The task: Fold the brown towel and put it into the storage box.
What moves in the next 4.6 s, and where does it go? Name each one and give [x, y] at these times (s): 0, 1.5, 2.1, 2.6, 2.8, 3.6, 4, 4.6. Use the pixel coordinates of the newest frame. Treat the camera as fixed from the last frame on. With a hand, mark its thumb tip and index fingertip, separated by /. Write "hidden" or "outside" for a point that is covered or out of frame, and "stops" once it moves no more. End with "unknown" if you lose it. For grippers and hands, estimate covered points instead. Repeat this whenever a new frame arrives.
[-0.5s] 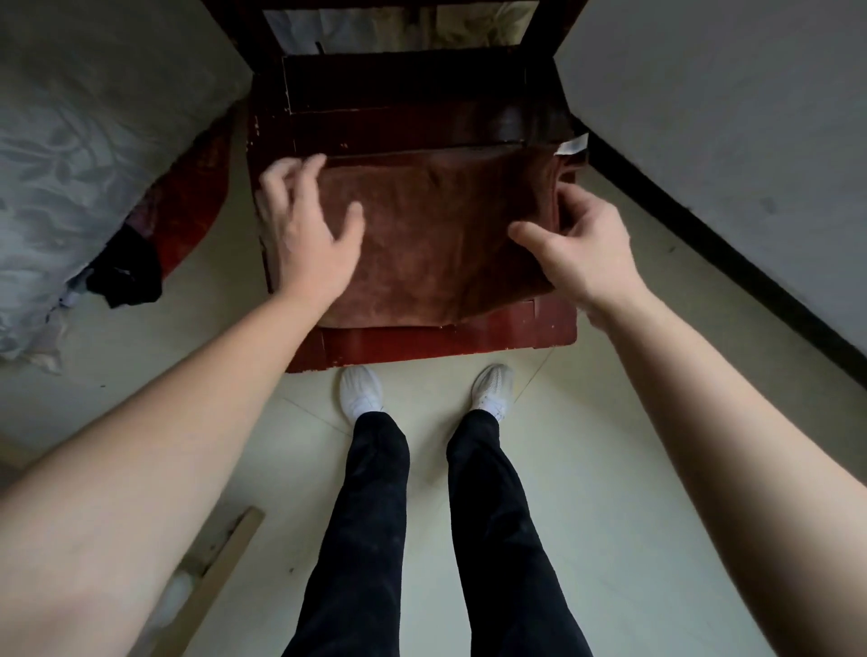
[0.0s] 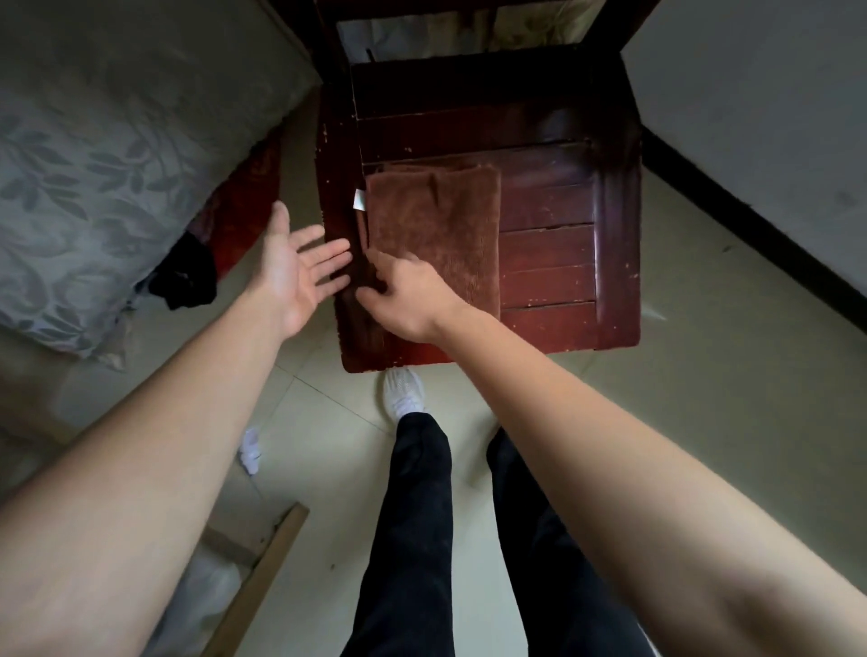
brown towel: [435, 241] [444, 264] hidden hidden hidden hidden hidden outside
left hand: [286, 208]/[327, 232] [407, 275]/[407, 254] unknown
right hand: [367, 294]/[370, 263] [499, 266]/[489, 243] unknown

